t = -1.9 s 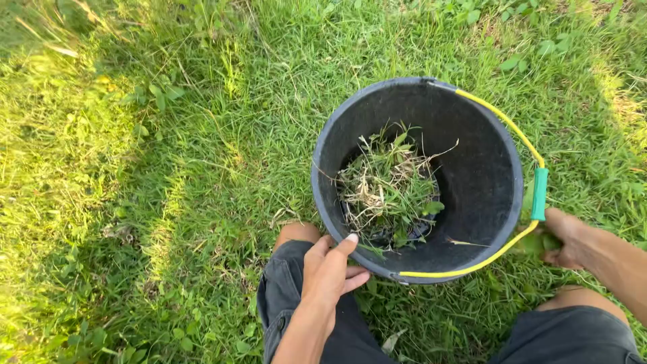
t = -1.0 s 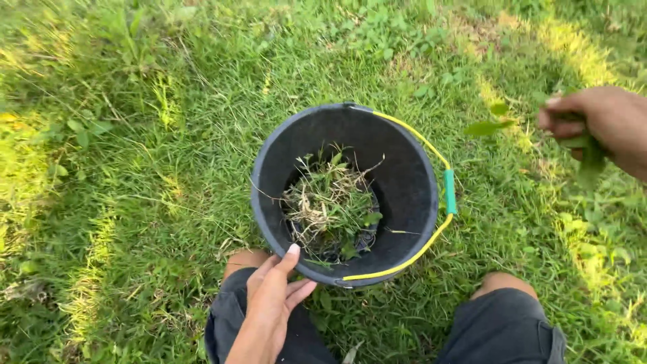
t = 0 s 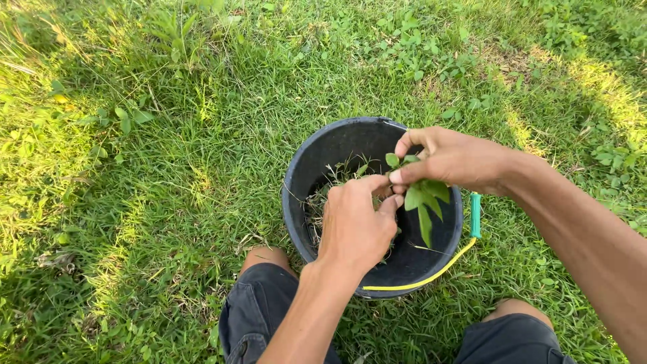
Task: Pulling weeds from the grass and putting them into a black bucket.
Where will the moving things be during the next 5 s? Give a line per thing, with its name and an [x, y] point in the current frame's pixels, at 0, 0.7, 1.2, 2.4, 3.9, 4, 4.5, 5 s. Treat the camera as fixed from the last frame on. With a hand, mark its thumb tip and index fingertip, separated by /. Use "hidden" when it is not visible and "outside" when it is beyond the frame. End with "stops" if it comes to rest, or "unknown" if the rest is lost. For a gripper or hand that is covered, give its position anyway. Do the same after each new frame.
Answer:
broad-leaved weed sprig: [417, 188] [411, 179] [381, 190] stops
thin leafy weed with root: hidden hidden hidden hidden [433, 184] [436, 182] [411, 184] [429, 185]
left hand: [394, 200]/[394, 179] [418, 179]/[421, 181] [450, 235]/[434, 214] [460, 236]/[451, 225] [489, 215]/[493, 214] [487, 217]/[492, 213] [464, 214]/[462, 207] [468, 213]/[455, 210]
right hand: [393, 178]/[394, 173] [561, 141]/[521, 150] [518, 221]/[509, 221] unknown

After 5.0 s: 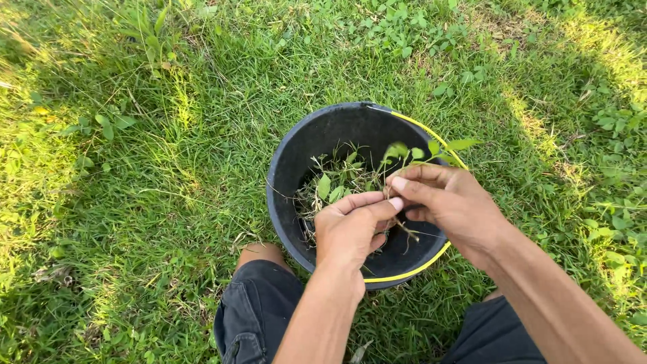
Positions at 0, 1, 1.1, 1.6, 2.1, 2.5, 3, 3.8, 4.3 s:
thin leafy weed with root: [400, 177] [414, 155] [410, 157] [395, 159] [388, 163] [389, 169] [378, 152] stops
left hand: [395, 201]/[388, 200] [348, 129]/[434, 142] [345, 134]/[427, 146] [336, 148]/[408, 161] [330, 152]/[399, 162] [324, 162]/[380, 170] [350, 186]/[346, 184] [457, 240]/[445, 220] [463, 238]/[449, 217]
right hand: [400, 183]/[391, 183] [411, 172]/[402, 175] [410, 173]/[400, 174] [392, 175]/[383, 174] [383, 174]/[375, 175] [387, 177]/[378, 178] [529, 134]/[522, 127] [480, 251]/[485, 249] [479, 265]/[471, 252]

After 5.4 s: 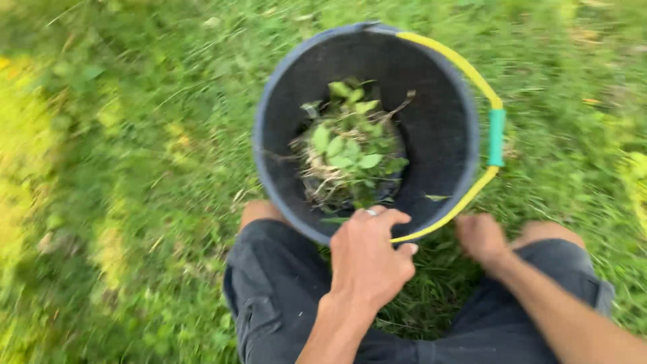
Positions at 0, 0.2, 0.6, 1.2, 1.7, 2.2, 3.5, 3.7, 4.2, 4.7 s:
grass tuft with long pale runner: [467, 224] [467, 226] [547, 259] [520, 217] [412, 144] [411, 155] [381, 176] stops
left hand: [411, 249]/[404, 221] [407, 250]/[402, 223] [430, 245]/[423, 218] [482, 240]/[544, 158] [417, 146]/[430, 146] [417, 173]/[433, 165] [335, 182]/[313, 159] [335, 207]/[331, 186] [348, 223]/[347, 207] [366, 215]/[367, 197]
right hand: [458, 216]/[464, 235] [465, 233]/[473, 260] [539, 257]/[531, 257] [487, 201]/[489, 219] [494, 74]/[446, 129] [480, 121]/[408, 144] [543, 196]/[529, 194] [481, 216]/[492, 202] [465, 227]/[451, 215] [470, 251]/[473, 260]

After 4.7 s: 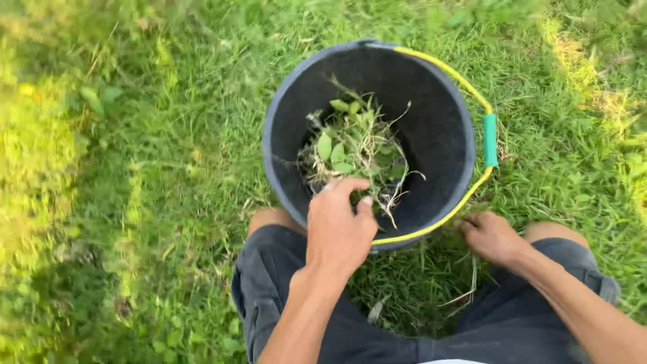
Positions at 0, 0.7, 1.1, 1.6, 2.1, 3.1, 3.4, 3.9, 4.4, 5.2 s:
small green grass tuft: [467, 224] [456, 288] [417, 162] [350, 151] [341, 199] [341, 199] [341, 199] [341, 199] [341, 199] hidden
grass clump with brown roots: hidden hidden hidden hidden hidden hidden hidden hidden [470, 212] [408, 141]
left hand: [364, 203]/[363, 187] [337, 215]/[338, 199] [361, 143]/[411, 143] [327, 155]/[347, 136] [284, 185]/[267, 168] [329, 211]/[328, 197] [331, 210]/[331, 197] [347, 205]/[347, 193] [340, 217]/[339, 203] [373, 160]/[406, 162]
right hand: [462, 230]/[466, 239] [447, 281]/[455, 291] [411, 170]/[439, 180] [344, 153]/[353, 155] [425, 107]/[417, 85] [448, 239]/[438, 219] [434, 243]/[427, 229] [435, 229]/[429, 224] [485, 206]/[493, 213] [416, 101]/[395, 127]

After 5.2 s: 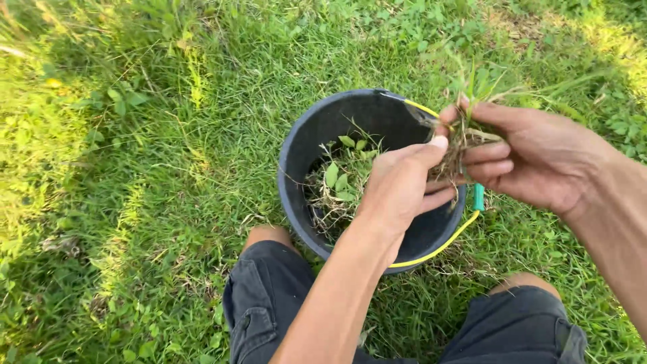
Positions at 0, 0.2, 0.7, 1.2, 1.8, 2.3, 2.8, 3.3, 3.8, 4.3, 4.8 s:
grass clump with brown roots: [460, 131] [444, 130] [411, 158] [398, 178] [393, 180] [394, 173] [387, 172] [376, 173] [408, 178] stops
left hand: [436, 136]/[455, 149] [434, 150]/[443, 153] [397, 188]/[401, 180] [362, 148]/[393, 154] [360, 156]/[384, 162] [342, 180]/[372, 188] [343, 177]/[373, 186] [351, 182]/[352, 181] [419, 238]/[399, 217] [429, 241]/[409, 215] [415, 265]/[402, 236]
right hand: [471, 102]/[451, 120] [452, 98]/[422, 114] [417, 131]/[390, 147] [406, 148]/[383, 160] [396, 150]/[374, 160] [401, 147]/[376, 159] [397, 143]/[371, 156] [387, 152]/[371, 163] [497, 194]/[479, 187] [502, 233]/[492, 232] [451, 216]/[462, 209]

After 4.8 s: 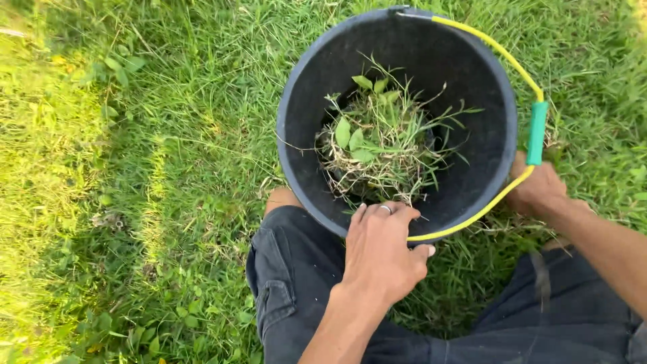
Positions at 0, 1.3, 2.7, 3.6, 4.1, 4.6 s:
black bucket with yellow handle: [397, 125] [397, 125] [397, 125] [426, 137] [493, 144] outside
broad-leaved weed sprig: [353, 141] [353, 141] [353, 141] [353, 141] [460, 137] [599, 155]
thin leafy weed with root: [375, 88] [375, 88] [375, 88] [375, 88] [545, 108] outside
grass tuft with long pale runner: hidden hidden hidden [435, 174] [483, 184] [594, 226]
grass clump with brown roots: [399, 140] [399, 140] [399, 140] [399, 140] [494, 157] [628, 207]
handful of green grass blades: hidden [526, 222] [432, 131] [433, 136] [491, 138] [631, 190]
left hand: [428, 252]/[415, 216] [443, 254]/[436, 213] [411, 201]/[405, 178] [386, 212]/[377, 204] [410, 207]/[404, 205] [487, 192]/[486, 187]
right hand: [498, 177]/[514, 167] [511, 216]/[509, 207] [420, 163]/[429, 148] [463, 188]/[466, 167] [527, 208]/[521, 190] [613, 274]/[612, 255]

